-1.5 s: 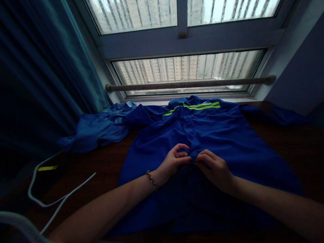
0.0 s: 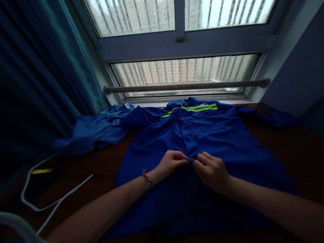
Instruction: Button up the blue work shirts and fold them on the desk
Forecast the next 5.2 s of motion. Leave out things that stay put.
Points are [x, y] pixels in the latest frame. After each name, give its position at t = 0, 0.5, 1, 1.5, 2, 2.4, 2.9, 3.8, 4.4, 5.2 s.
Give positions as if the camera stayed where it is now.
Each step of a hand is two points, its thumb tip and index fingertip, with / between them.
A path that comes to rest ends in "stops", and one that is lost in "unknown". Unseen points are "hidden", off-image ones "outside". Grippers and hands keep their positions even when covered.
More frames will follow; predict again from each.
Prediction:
left hand: [190, 163]/[190, 162] [188, 161]/[187, 164] [187, 160]/[188, 158] [184, 161]/[187, 161] [190, 164]/[188, 167] [207, 206]/[205, 191] [203, 199]/[200, 196] [196, 171]/[189, 168] [195, 171]/[194, 167] [191, 168]/[189, 164]
right hand: [197, 165]/[198, 170] [194, 165]/[194, 169] [195, 162]/[193, 160] [199, 205]/[193, 202] [202, 206]/[203, 210] [195, 158]/[199, 161] [197, 152]/[199, 156] [194, 166]/[191, 164] [196, 170]/[190, 171] [198, 180]/[193, 180]

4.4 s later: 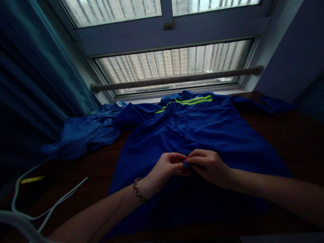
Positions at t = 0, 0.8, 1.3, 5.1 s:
dark blue work shirt: [190, 150] [190, 150] [190, 152] [200, 149]
left hand: [190, 165]/[190, 161] [186, 163]/[184, 158] [183, 164]/[183, 158] [157, 117]/[152, 114]
right hand: [191, 164]/[185, 165] [193, 174]/[188, 174] [192, 182]/[188, 178] unknown

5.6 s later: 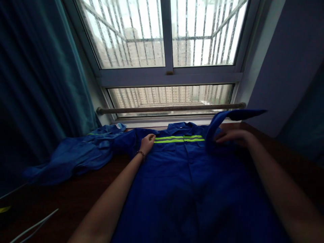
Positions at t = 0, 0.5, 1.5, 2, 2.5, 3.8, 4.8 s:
left hand: [156, 136]/[156, 135] [175, 156]/[178, 137] [157, 140]/[152, 130] [153, 137]/[151, 135] [151, 142]/[147, 140] [153, 141]/[150, 135] unknown
right hand: [219, 141]/[220, 142] [205, 143]/[205, 136] [211, 138]/[211, 134] [213, 139]/[214, 138] [217, 134]/[217, 133] [212, 128]/[216, 125] unknown

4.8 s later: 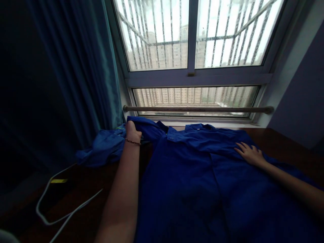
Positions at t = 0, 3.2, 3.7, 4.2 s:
dark blue work shirt: hidden [218, 186] [213, 181] [207, 168]

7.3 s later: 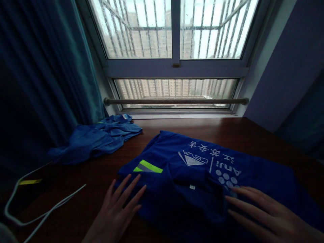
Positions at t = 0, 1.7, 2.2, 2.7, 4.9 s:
dark blue work shirt: [213, 184] hidden [262, 143] stops
light blue work shirt: [96, 138] [96, 138] [96, 138] [100, 139] [173, 151]
left hand: [135, 200]/[145, 185] [136, 211]/[143, 188] [132, 183]/[135, 168] [122, 143]/[123, 142] unknown

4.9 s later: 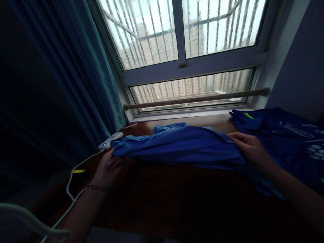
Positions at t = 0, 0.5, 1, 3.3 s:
light blue work shirt: [180, 147] [206, 175] [199, 178] [182, 163]

